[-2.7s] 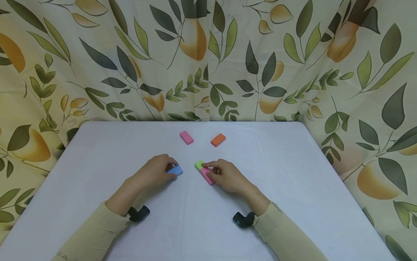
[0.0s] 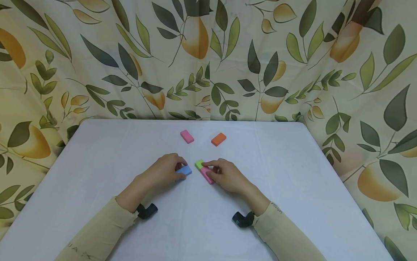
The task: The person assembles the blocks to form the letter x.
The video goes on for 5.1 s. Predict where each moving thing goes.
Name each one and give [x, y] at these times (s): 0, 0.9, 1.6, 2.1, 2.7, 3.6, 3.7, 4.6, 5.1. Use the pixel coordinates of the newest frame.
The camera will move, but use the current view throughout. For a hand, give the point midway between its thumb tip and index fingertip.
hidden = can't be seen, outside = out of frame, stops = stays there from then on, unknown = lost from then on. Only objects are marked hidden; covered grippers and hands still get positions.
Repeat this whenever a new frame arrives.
left hand: [194, 172] [196, 171] [197, 170] [198, 170] [200, 170] [202, 170] [202, 170] [202, 170] [204, 165]

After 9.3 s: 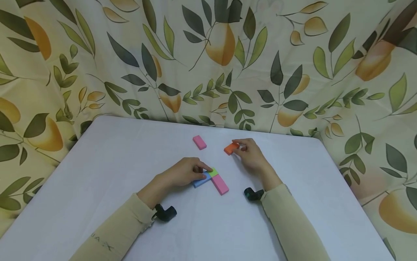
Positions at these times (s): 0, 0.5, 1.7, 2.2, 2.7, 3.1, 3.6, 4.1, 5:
orange rectangular block: [231, 148] [232, 148] [231, 148] [232, 149] [232, 150] [232, 151] [231, 152] [231, 153] [229, 157]
right hand: [240, 146] [238, 147] [238, 148] [238, 148] [239, 149] [239, 149] [238, 151] [237, 152] [235, 156]

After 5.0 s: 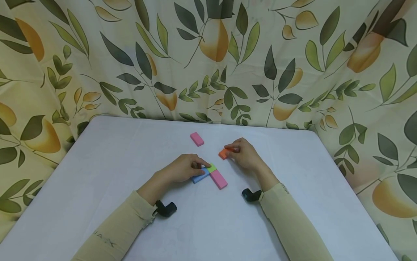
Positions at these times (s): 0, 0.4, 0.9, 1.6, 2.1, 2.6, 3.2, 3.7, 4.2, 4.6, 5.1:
orange rectangular block: [226, 152] [225, 154] [225, 154] [225, 155] [225, 156] [224, 157] [223, 159] [221, 160] stops
right hand: [232, 151] [232, 152] [231, 153] [232, 154] [232, 155] [231, 156] [229, 157] [228, 158] [227, 159] stops

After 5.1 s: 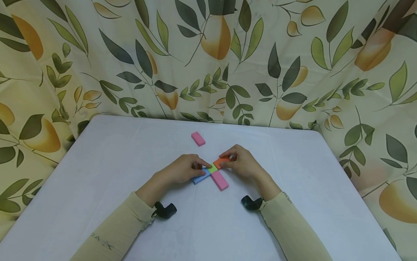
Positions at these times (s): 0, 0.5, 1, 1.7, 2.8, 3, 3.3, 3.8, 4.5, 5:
right hand: [227, 161] [228, 162] [228, 162] [227, 163] [227, 162] [227, 163] [228, 164] [228, 166] [227, 169] [226, 171]

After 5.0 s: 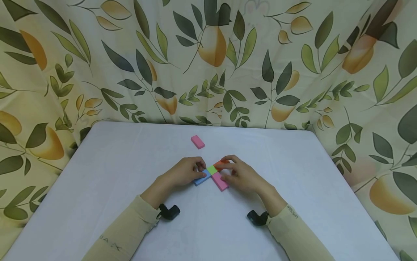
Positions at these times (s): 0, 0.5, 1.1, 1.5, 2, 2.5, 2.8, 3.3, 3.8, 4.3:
left hand: [214, 172] [213, 172] [213, 172] [213, 172] [213, 172] [213, 171] [213, 170] [208, 164] [206, 155] [205, 147]

